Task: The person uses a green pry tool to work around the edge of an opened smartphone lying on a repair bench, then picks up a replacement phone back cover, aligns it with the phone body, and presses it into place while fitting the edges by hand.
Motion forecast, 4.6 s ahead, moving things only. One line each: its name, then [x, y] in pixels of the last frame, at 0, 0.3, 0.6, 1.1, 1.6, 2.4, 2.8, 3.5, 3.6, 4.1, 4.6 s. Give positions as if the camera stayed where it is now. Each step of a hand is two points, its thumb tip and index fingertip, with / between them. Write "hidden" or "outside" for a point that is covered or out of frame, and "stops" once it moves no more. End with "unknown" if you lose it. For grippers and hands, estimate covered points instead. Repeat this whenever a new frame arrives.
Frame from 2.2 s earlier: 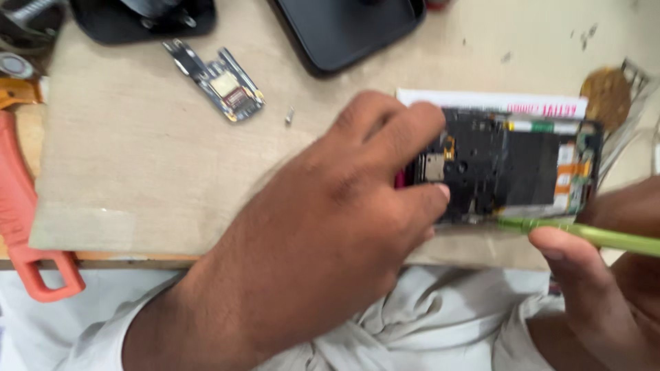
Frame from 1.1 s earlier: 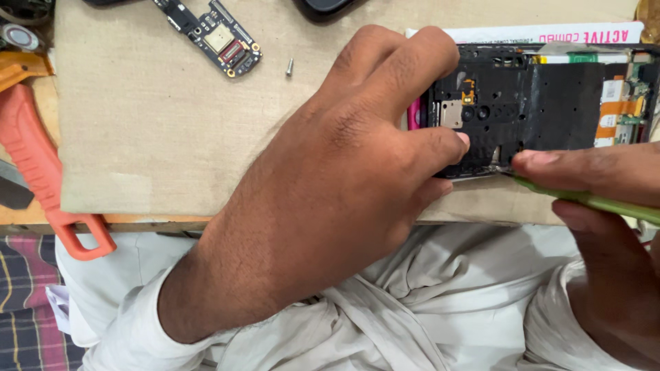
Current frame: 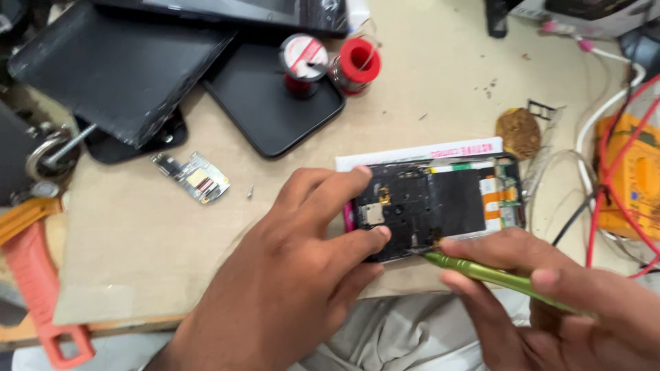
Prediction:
green precision screwdriver: [500, 278] [623, 161] [555, 93] [542, 89] [527, 77] [543, 78] [572, 67] [495, 254] [504, 254] [489, 259] [456, 282]
left hand: [376, 277]/[379, 241] [374, 286]/[377, 243] [374, 287]/[379, 243] [373, 285]/[378, 243] [373, 284]/[379, 242] [381, 286]/[386, 244] [385, 282]/[392, 182] [383, 278]/[382, 175] [383, 277]/[383, 173] [379, 272]/[380, 174] [366, 263]/[380, 184]
right hand: [538, 267]/[493, 253] [625, 166]/[617, 152] [531, 106]/[521, 97] [512, 99]/[503, 90] [490, 92]/[496, 88] [506, 90]/[511, 84] [575, 62]/[559, 69] [451, 235]/[445, 212] [453, 239]/[448, 216] [449, 246]/[445, 225] [437, 273]/[427, 245]

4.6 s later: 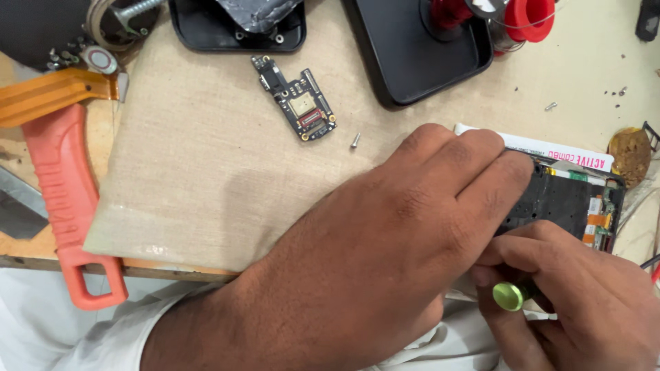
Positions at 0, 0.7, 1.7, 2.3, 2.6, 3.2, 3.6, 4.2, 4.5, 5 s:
green precision screwdriver: [513, 296] [533, 295] [594, 257] [584, 260] [583, 279] [588, 308] [594, 314] [594, 312] [605, 300] [601, 285]
left hand: [443, 258]/[506, 175] [449, 256]/[509, 180] [436, 259]/[491, 197] [440, 257]/[493, 197] [440, 255]/[496, 195] [457, 241]/[489, 209] [454, 249]/[487, 208] [453, 246]/[480, 210] [460, 240]/[481, 212] [466, 248]/[483, 222]
right hand: [486, 281]/[490, 251] [488, 267]/[500, 245] [615, 262]/[617, 250] [606, 268]/[606, 256] [595, 281]/[600, 259] [538, 286]/[572, 247] [545, 258]/[568, 258] [527, 265]/[563, 261] [537, 270]/[579, 246] [484, 255]/[573, 230]

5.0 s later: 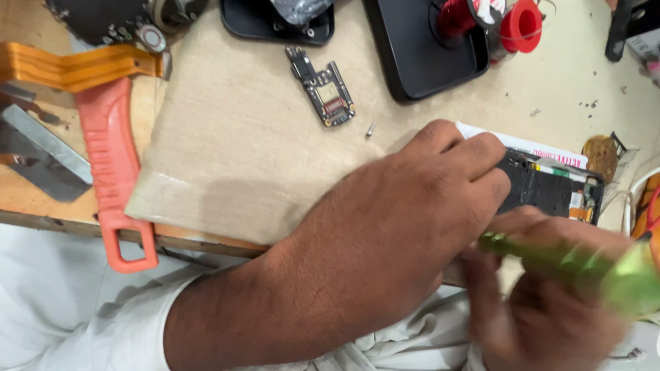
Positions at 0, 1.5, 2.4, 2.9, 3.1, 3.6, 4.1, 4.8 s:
green precision screwdriver: [572, 263] [556, 253] [550, 300] [570, 275] [581, 272] outside [603, 110] [583, 119]
left hand: [457, 233]/[473, 208] [458, 267]/[486, 192] [453, 262]/[478, 201] [451, 258]/[475, 202] [454, 261]/[478, 213] [433, 249]/[436, 233] [439, 264]/[435, 228] [440, 265]/[431, 226]
right hand: [471, 242]/[549, 215] [573, 261]/[574, 245] [581, 285]/[498, 251] [594, 265]/[561, 228] [591, 260]/[545, 235] [652, 142]/[630, 137] [571, 116]/[584, 104] [569, 128]/[585, 122]

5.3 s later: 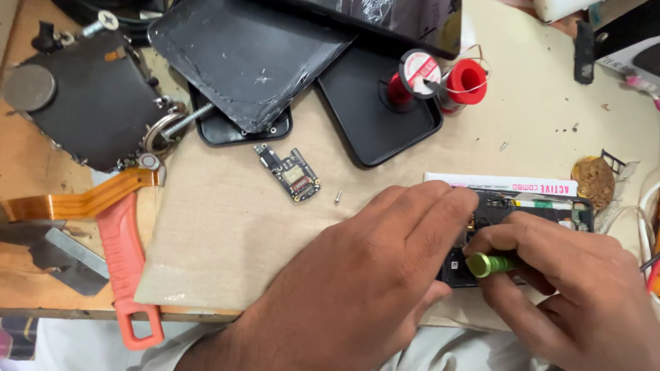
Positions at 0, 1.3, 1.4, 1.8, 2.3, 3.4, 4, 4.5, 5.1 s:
green precision screwdriver: [495, 265] [562, 292] [556, 290] [531, 294] [552, 293] [599, 268] [592, 245] [559, 247] [562, 270]
left hand: [443, 304]/[463, 196] [436, 290]/[451, 231] [430, 284]/[448, 232] [422, 278]/[447, 231] [441, 266]/[442, 240] [440, 264]/[443, 239] [441, 284]/[445, 229] [437, 270]/[442, 227] [437, 259]/[439, 228]
right hand: [500, 279]/[488, 250] [493, 286]/[496, 276] [480, 276]/[485, 267] [470, 263]/[479, 251] [484, 275]/[478, 252] [518, 255]/[528, 238] [589, 260]/[580, 251] [558, 262]/[554, 243] [560, 269]/[554, 254]

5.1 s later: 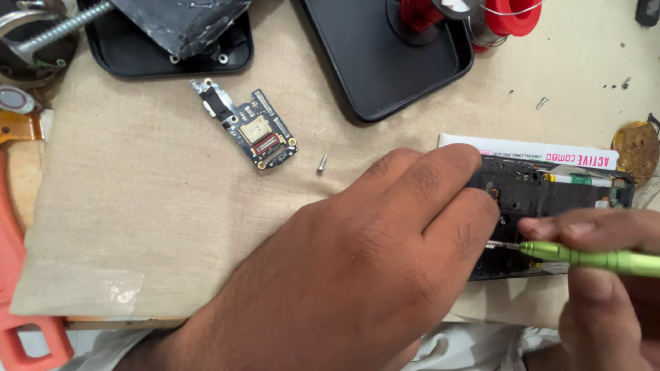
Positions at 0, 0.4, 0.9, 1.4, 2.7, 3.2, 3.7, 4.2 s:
green precision screwdriver: [588, 258] [596, 268] [604, 259] [607, 258] [613, 263] [628, 270] [632, 289] outside
left hand: [452, 249]/[460, 210] [426, 273]/[468, 205] [419, 275]/[461, 220] [425, 277]/[473, 199] [449, 260]/[450, 232] [443, 286]/[453, 230] [458, 293]/[472, 188] [447, 302]/[461, 202]
right hand: [586, 257]/[580, 238] [560, 249]/[585, 231] [582, 250]/[586, 241] [588, 235]/[589, 238] [564, 249]/[598, 225] [573, 267]/[596, 233] [558, 274]/[590, 240] outside

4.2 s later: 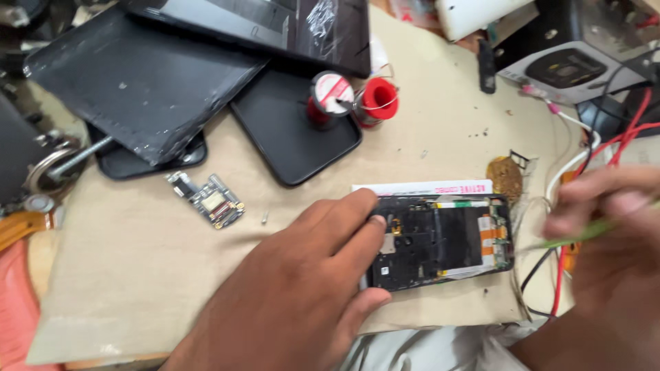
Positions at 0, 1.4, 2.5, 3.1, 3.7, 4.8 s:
green precision screwdriver: [588, 232] [501, 100] [482, 105] [473, 199] [531, 287] [487, 303]
left hand: [380, 311]/[376, 231] [373, 312]/[369, 236] [369, 310]/[359, 240] [371, 307]/[371, 208] [372, 316]/[381, 218] [375, 311]/[370, 228]
right hand: [594, 196]/[568, 192] [472, 106]/[480, 94] [464, 110]/[476, 99] [445, 208]/[441, 200] [490, 281]/[488, 272] [446, 291]/[443, 277]

